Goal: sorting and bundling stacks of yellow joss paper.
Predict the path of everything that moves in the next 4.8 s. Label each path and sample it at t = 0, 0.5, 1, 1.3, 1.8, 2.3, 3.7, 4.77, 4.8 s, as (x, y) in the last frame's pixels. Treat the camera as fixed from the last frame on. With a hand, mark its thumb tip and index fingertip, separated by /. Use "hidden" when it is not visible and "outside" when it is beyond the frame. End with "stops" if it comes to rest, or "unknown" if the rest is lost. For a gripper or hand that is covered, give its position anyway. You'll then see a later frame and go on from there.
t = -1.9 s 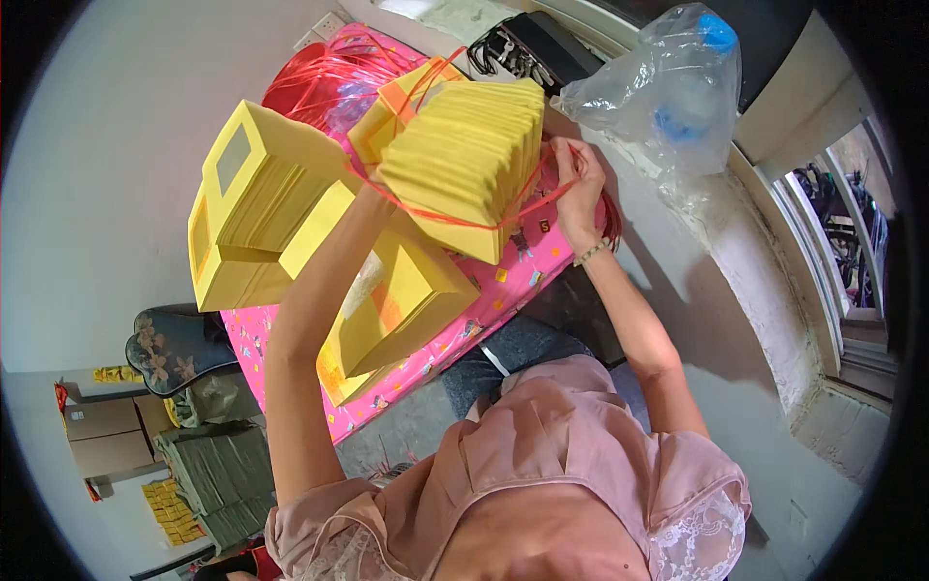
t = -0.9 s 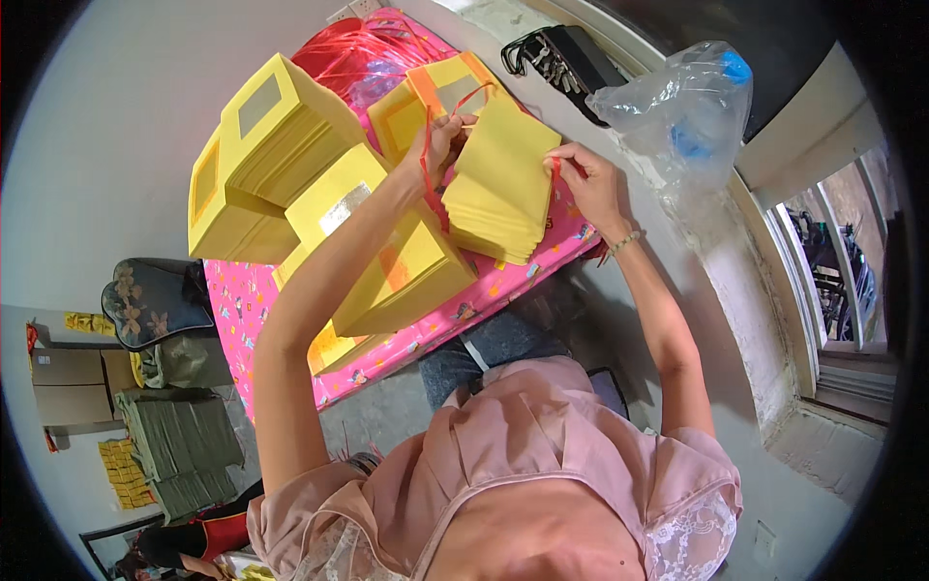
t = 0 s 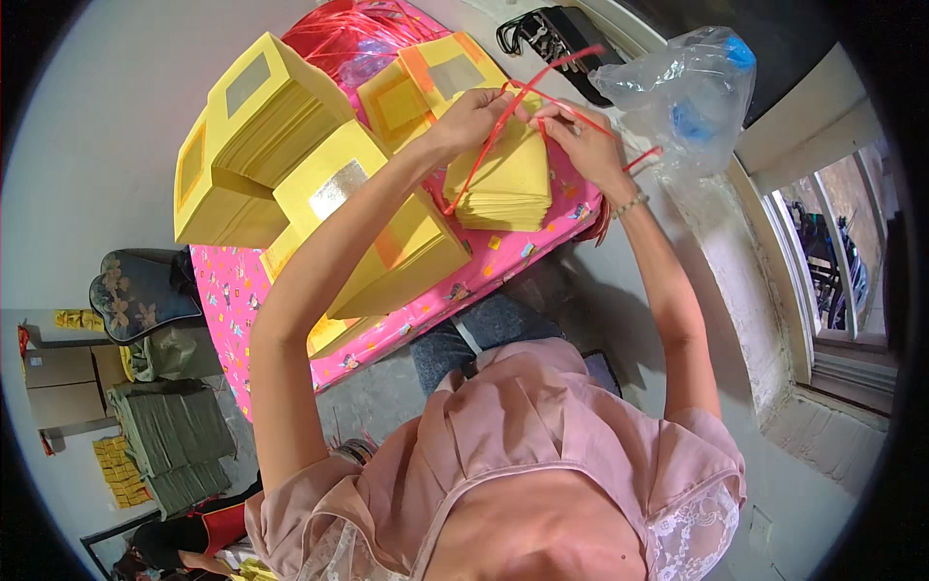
red plastic tying ribbon: (520, 96) (544, 123) (553, 129) (554, 131) (573, 144) (572, 145) (558, 134) (523, 143) (522, 143)
left hand: (515, 99)/(525, 119) (552, 133)/(549, 132) (559, 135)/(554, 147) (556, 139)/(546, 144) (566, 150)/(559, 152) (574, 148)/(561, 151) (558, 144)/(552, 139) (507, 135)/(499, 140) (507, 134)/(498, 141)
right hand: (543, 120)/(539, 120) (554, 127)/(554, 129) (580, 176)/(587, 211) (588, 198)/(596, 228) (626, 221)/(614, 247) (694, 208)/(635, 196) (568, 152)/(565, 153) (569, 137)/(568, 148) (570, 136)/(570, 147)

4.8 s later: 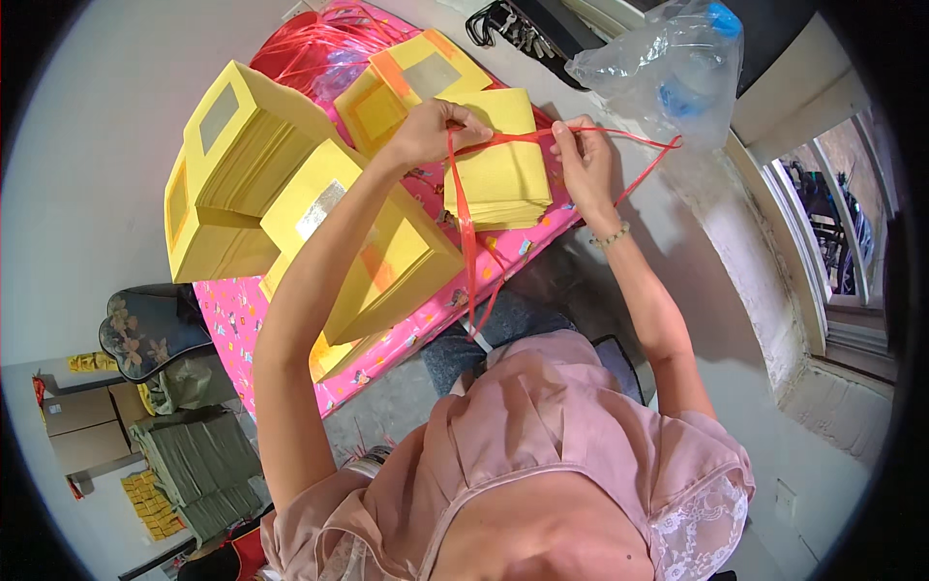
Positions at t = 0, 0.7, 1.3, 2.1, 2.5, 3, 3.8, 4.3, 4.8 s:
stack of folded yellow joss paper: (495, 163) (495, 164) (495, 164) (491, 162) (496, 147) (502, 153) (524, 162) (525, 163) (527, 171)
red plastic tying ribbon: (505, 138) (496, 140) (502, 147) (492, 152) (465, 156) (497, 142) (519, 154) stops
left hand: (488, 132)/(480, 139) (485, 136)/(473, 144) (491, 126)/(479, 139) (484, 95)/(474, 96) (446, 73)/(451, 81) (437, 115)/(448, 115) (458, 132)/(465, 139) (457, 157)/(467, 159) (422, 94)/(435, 112)
right hand: (553, 125)/(555, 136) (553, 136)/(557, 147) (513, 240)/(501, 240) (504, 232)/(500, 228) (532, 217)/(531, 217) (572, 173)/(573, 173) (593, 182)/(589, 179) (597, 159)/(591, 152) (604, 127)/(599, 122)

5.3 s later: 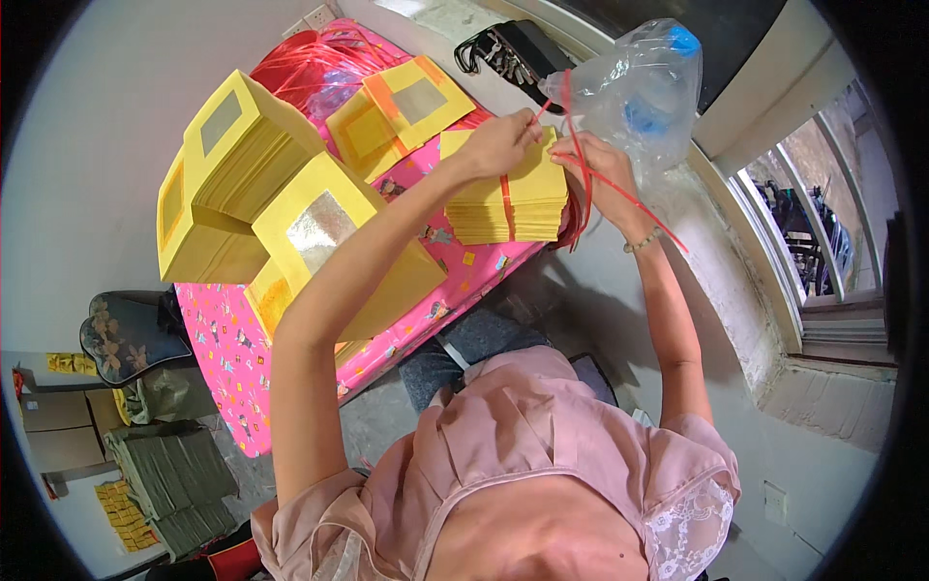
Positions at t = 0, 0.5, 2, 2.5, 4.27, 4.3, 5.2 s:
red plastic tying ribbon: (559, 153) (543, 151) (554, 163) (555, 163) (532, 170) (532, 170) (559, 162)
left hand: (545, 126)/(537, 126) (563, 154)/(553, 152) (547, 159)/(554, 151) (554, 159)/(555, 154) (553, 139)/(555, 149) (555, 138)/(556, 149) (559, 166)/(548, 180)
right hand: (558, 160)/(559, 152) (558, 140)/(556, 130) (577, 152)/(568, 159) (586, 170)/(593, 185) (591, 184)/(591, 189) (594, 185)/(593, 190) (566, 108)/(565, 118)

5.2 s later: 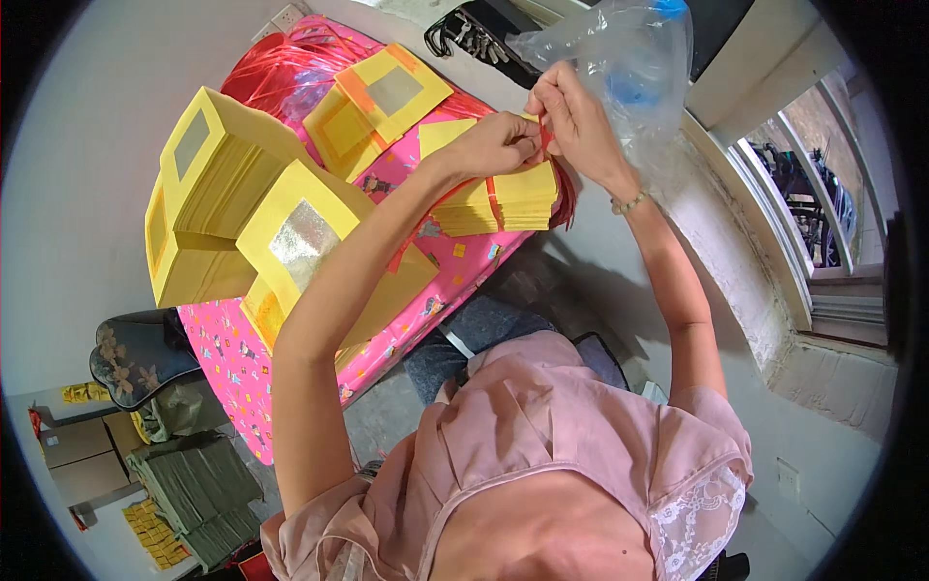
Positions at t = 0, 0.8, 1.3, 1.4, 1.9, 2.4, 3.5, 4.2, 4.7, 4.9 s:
red plastic tying ribbon: (543, 144) (529, 143) (530, 146) (535, 140) (530, 145) (513, 151) (495, 148) (495, 169) stops
left hand: (544, 147)/(534, 163) (540, 143)/(539, 151) (524, 137)/(534, 129) (528, 135)/(534, 126) (526, 132)/(524, 128) (505, 141)/(498, 138) (480, 216)/(441, 199) (464, 194)/(427, 188) (462, 183)/(429, 176) (457, 167)/(401, 157)
right hand: (544, 86)/(544, 96) (567, 159)/(568, 154) (544, 146)/(538, 153) (550, 138)/(541, 143) (549, 145)/(554, 135) (564, 157)/(570, 151) (532, 216)/(549, 160) (526, 160)/(526, 136) (529, 152)/(528, 130) (521, 124)/(529, 103)

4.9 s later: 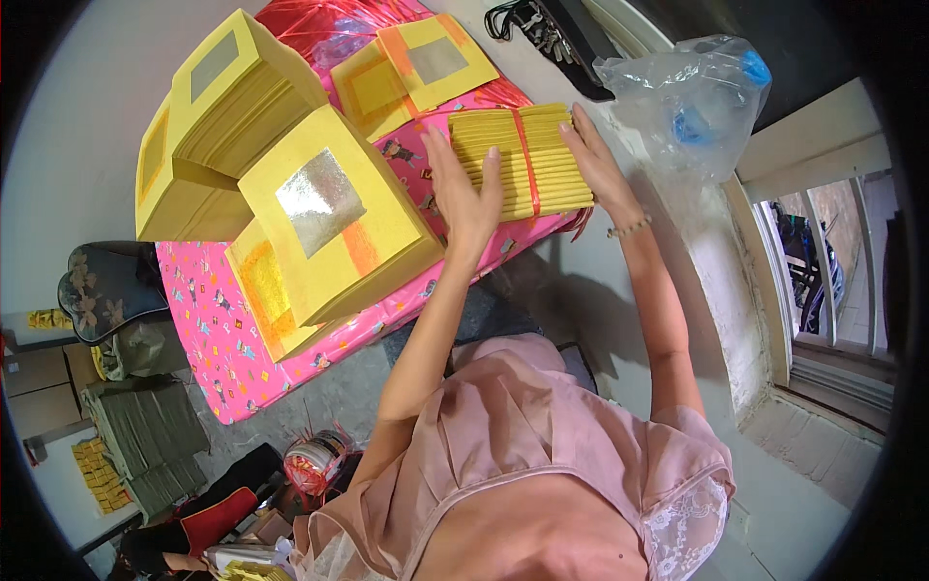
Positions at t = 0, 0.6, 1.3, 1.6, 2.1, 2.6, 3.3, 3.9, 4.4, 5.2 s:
stack of folded yellow joss paper: (521, 161) (522, 161) (522, 169) (521, 166) (520, 164) (520, 164) (515, 161) (496, 165) (503, 163) (504, 171)
red plastic tying ribbon: (527, 160) (527, 162) (528, 167) (527, 164) (524, 163) (524, 163) (528, 151) (496, 163) (505, 162) (504, 168)
right hand: (563, 126)/(572, 107) (555, 102)/(543, 102) (550, 108)/(540, 112) (544, 108)/(538, 114) (542, 107)/(536, 110) (586, 144)/(551, 145) (550, 151)/(570, 110) (522, 135)/(513, 123) (532, 139)/(529, 121) (557, 123)/(539, 115)

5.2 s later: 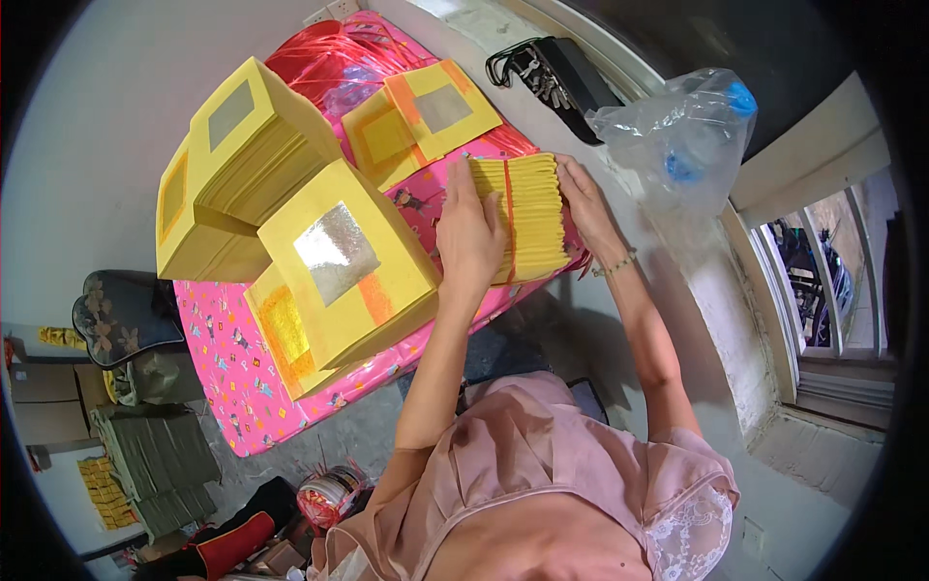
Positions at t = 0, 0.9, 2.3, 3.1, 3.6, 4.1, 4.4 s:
stack of folded yellow joss paper: (509, 218) (509, 220) (521, 220) (528, 215) (550, 211) (555, 216) (540, 195)
red plastic tying ribbon: (509, 215) (506, 218) (518, 220) (528, 215) (553, 209) (574, 207) (579, 185)
left hand: (494, 194)/(453, 160) (501, 229)/(453, 197) (480, 255)/(463, 225) (478, 270)/(465, 243) (533, 271)/(489, 231) (554, 288)/(490, 245) (536, 336)/(417, 269)
right hand: (558, 167)/(541, 161) (569, 183)/(550, 171) (573, 236)/(561, 203) (570, 243)/(561, 224) (571, 128)/(555, 116) (550, 191)/(519, 167) (564, 186)/(525, 152)

